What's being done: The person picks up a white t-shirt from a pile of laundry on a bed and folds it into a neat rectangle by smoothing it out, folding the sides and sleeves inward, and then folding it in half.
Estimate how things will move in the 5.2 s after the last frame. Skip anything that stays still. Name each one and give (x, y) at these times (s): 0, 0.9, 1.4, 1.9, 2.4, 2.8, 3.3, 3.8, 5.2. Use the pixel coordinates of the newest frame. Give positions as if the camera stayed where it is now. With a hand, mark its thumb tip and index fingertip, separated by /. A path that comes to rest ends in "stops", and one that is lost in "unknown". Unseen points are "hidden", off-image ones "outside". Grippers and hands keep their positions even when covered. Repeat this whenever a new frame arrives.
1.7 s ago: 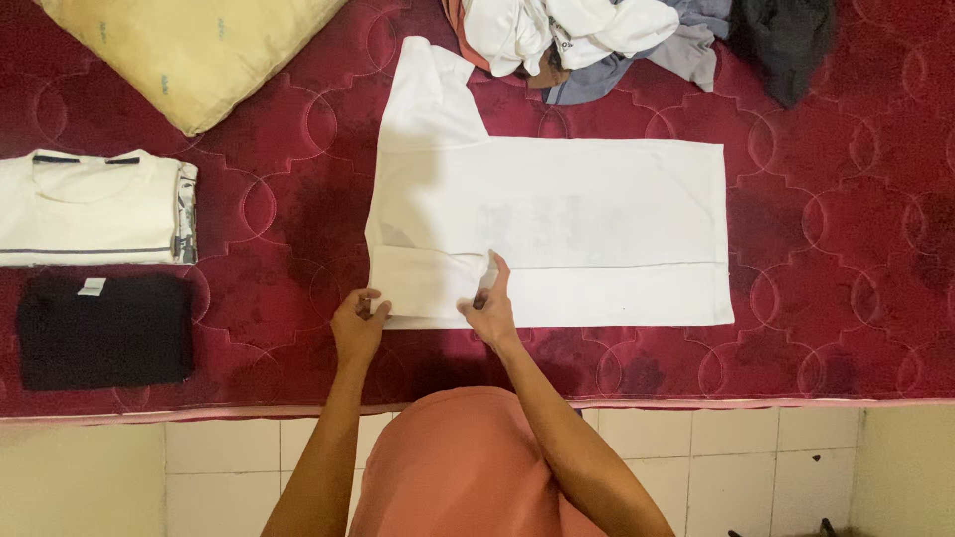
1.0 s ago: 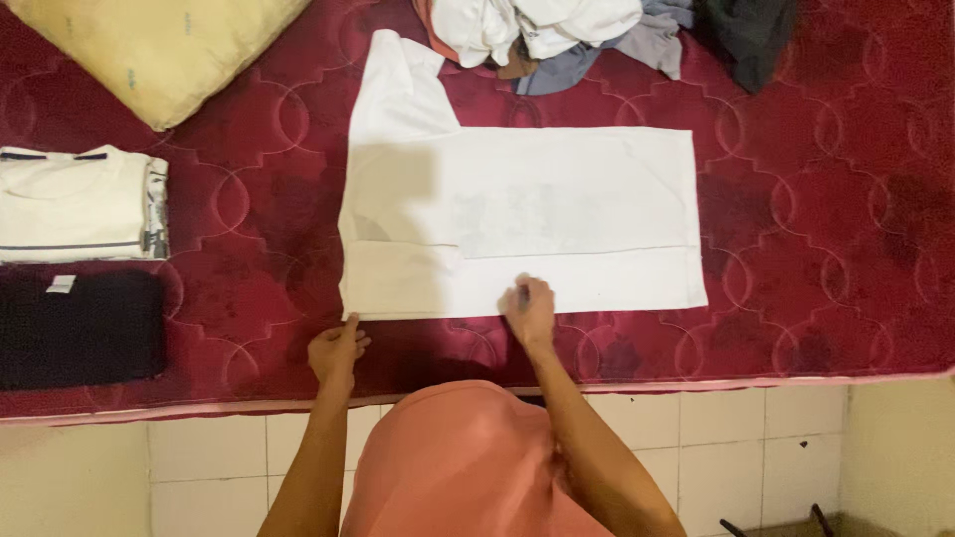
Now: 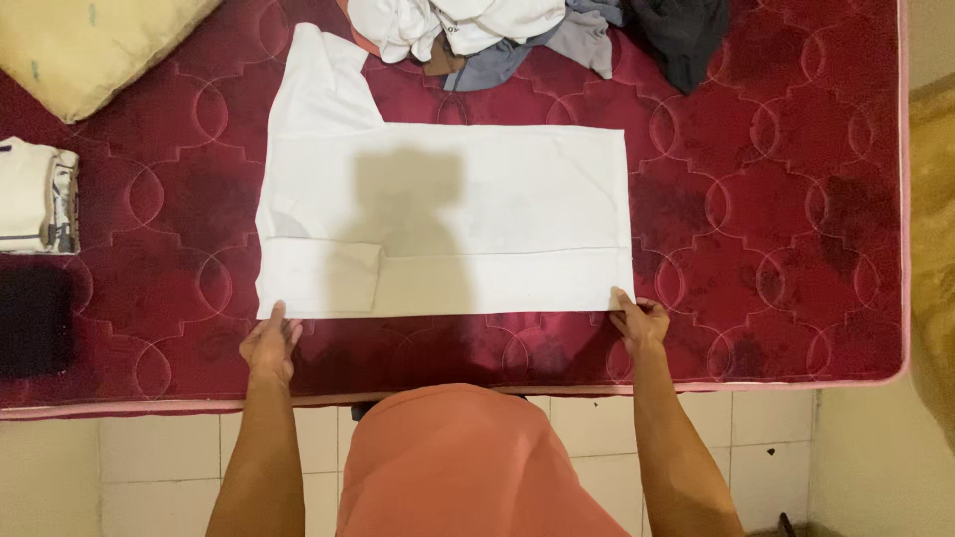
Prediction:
white t-shirt with Bali print: (445, 218) (440, 250) (439, 245) (439, 241) (450, 242) (447, 241) (448, 264) (450, 275) (425, 270)
left hand: (279, 305)/(284, 314) (256, 312)/(206, 316) (453, 253)/(448, 215) (319, 180)/(283, 150) (306, 135)/(297, 140) (271, 155)/(273, 154) (266, 239)/(267, 240) (280, 285)/(279, 285) (279, 312)/(278, 303)
right hand: (621, 297)/(632, 299) (615, 293)/(638, 283) (466, 245)/(464, 213) (593, 186)/(611, 158) (614, 180)/(622, 172) (625, 195)/(625, 188) (634, 247)/(629, 236) (623, 258)/(630, 245) (333, 262)/(338, 247)

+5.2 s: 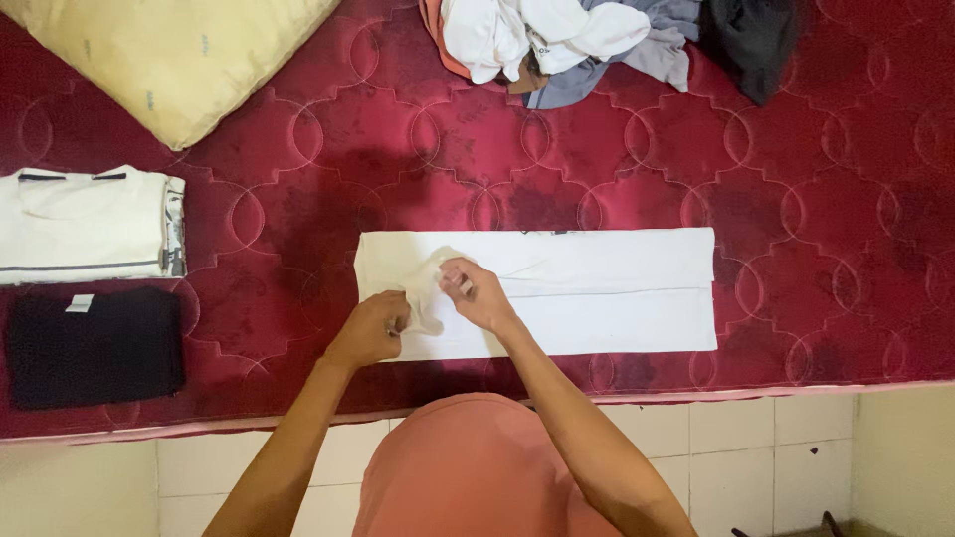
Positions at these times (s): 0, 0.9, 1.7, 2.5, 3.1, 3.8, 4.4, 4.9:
left hand: (392, 336)/(393, 328) (427, 305)/(421, 285) (376, 326)/(377, 301) (425, 326)/(400, 310) (368, 348)/(374, 332) (369, 354)/(375, 321) (379, 264)/(382, 272) (374, 268)/(373, 272)
right hand: (441, 284)/(443, 269) (436, 318)/(435, 281) (461, 323)/(472, 321) (457, 339)/(451, 328) (455, 371)/(454, 348) (459, 331)/(456, 324) (457, 258)/(458, 271) (464, 262)/(460, 259)

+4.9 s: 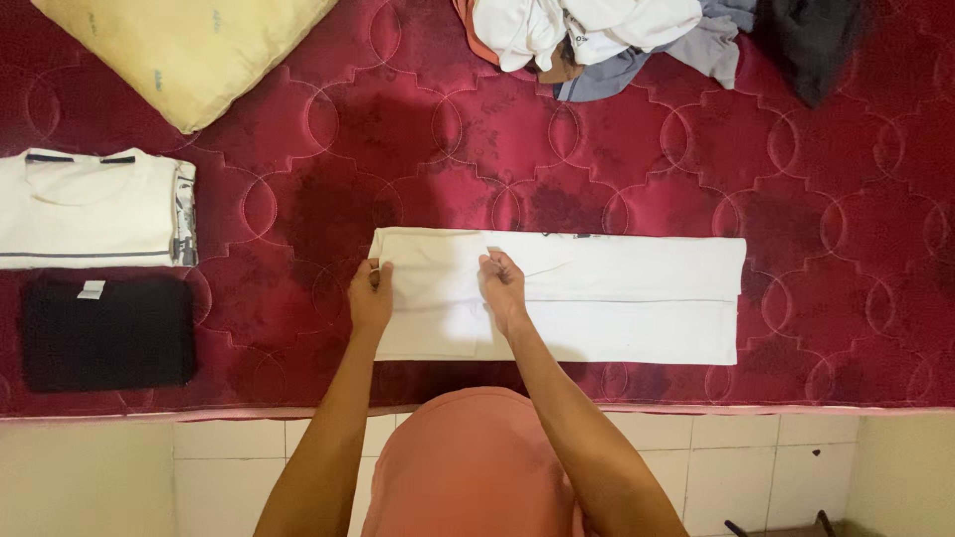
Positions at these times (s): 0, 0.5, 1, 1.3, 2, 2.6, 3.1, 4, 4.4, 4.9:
white t-shirt with Bali print: (555, 297) (551, 299) (557, 302) (556, 299) (555, 301) (560, 302) (550, 298) (530, 294) (553, 297) (608, 295)
left hand: (389, 264)/(388, 267) (395, 294)/(380, 291) (387, 273)/(382, 271) (394, 277)/(382, 277) (393, 284)/(377, 280) (390, 307)/(378, 310) (432, 299)/(424, 307) (450, 306)/(418, 301) (513, 316)/(484, 282) (534, 316)/(504, 285)
right hand: (483, 261)/(479, 256) (478, 289)/(484, 277) (482, 276)/(490, 258) (476, 282)/(489, 251) (477, 292)/(496, 256) (511, 300)/(515, 284) (674, 297)/(684, 287) (734, 288)/(734, 303) (728, 282)/(720, 294) (797, 263)/(784, 262)

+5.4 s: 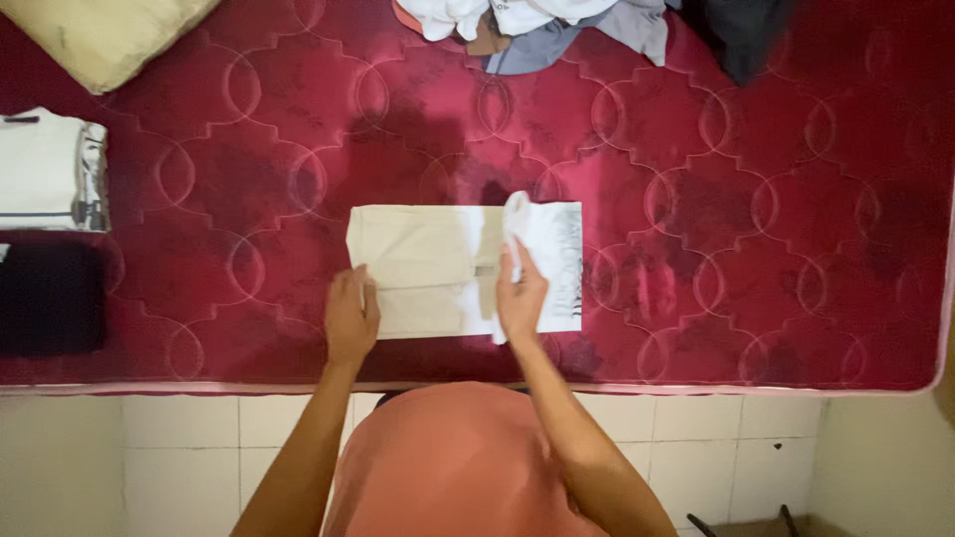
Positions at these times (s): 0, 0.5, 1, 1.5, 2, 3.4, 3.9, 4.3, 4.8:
white t-shirt with Bali print: (470, 272) (450, 269) (446, 270) (450, 268) (451, 266) (443, 266) (420, 275) (399, 277) (392, 272)
left hand: (369, 284)/(364, 267) (366, 285)/(383, 291) (375, 237)/(366, 218) (411, 219)/(409, 204) (400, 201)/(394, 205) (404, 295)/(398, 280) (442, 269)/(439, 249) (369, 262)/(397, 268) (364, 263)/(374, 259)
right hand: (509, 252)/(514, 234) (395, 264)/(404, 244) (475, 245)/(472, 238) (540, 218)/(534, 196) (546, 213)/(543, 203) (529, 262)/(535, 251) (461, 288)/(472, 251) (387, 293)/(399, 252) (379, 313)/(370, 274)

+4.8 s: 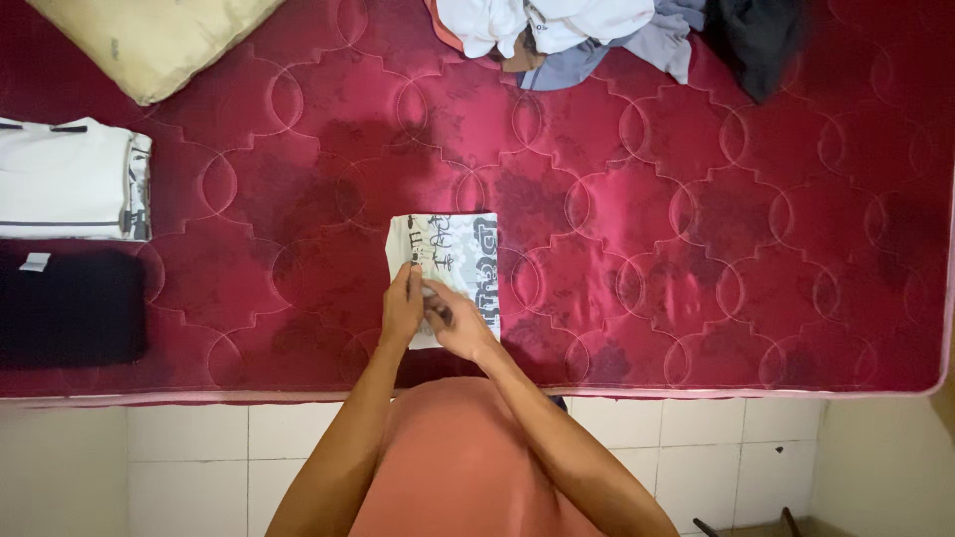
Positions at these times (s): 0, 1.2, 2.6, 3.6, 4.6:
white t-shirt with Bali print: (445, 279) (445, 282) (468, 271) (474, 298) (386, 446)
left hand: (418, 270)/(424, 267) (435, 283)/(416, 272) (396, 289)/(401, 291) (430, 299)/(428, 298) (297, 463)/(343, 430)
right hand: (434, 318)/(425, 280) (469, 294)/(481, 276) (514, 283)/(523, 262) (528, 293)/(516, 296) (452, 447)/(441, 392)

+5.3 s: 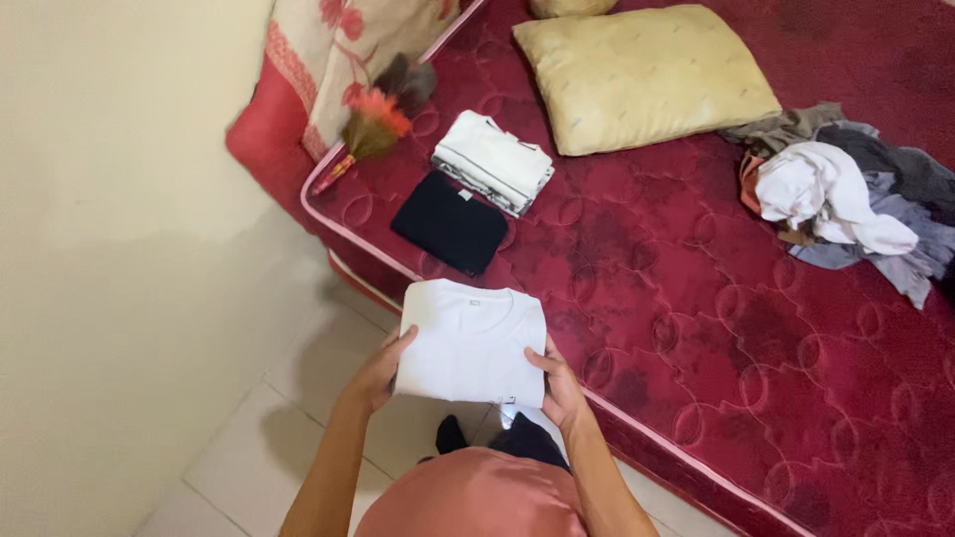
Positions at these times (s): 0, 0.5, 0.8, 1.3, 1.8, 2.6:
white t-shirt with Bali print: (472, 345) (430, 275) (422, 242) (416, 232) (424, 227) (429, 217)
left hand: (414, 329)/(425, 323) (379, 252)/(389, 245) (375, 219)/(387, 213) (379, 199)/(387, 194) (388, 198)/(392, 196) (395, 206)/(385, 193)
right hand: (524, 349)/(521, 322) (480, 282)/(482, 266) (469, 250)/(472, 240) (458, 252)/(464, 245) (461, 250)/(467, 250) (450, 246)/(467, 250)

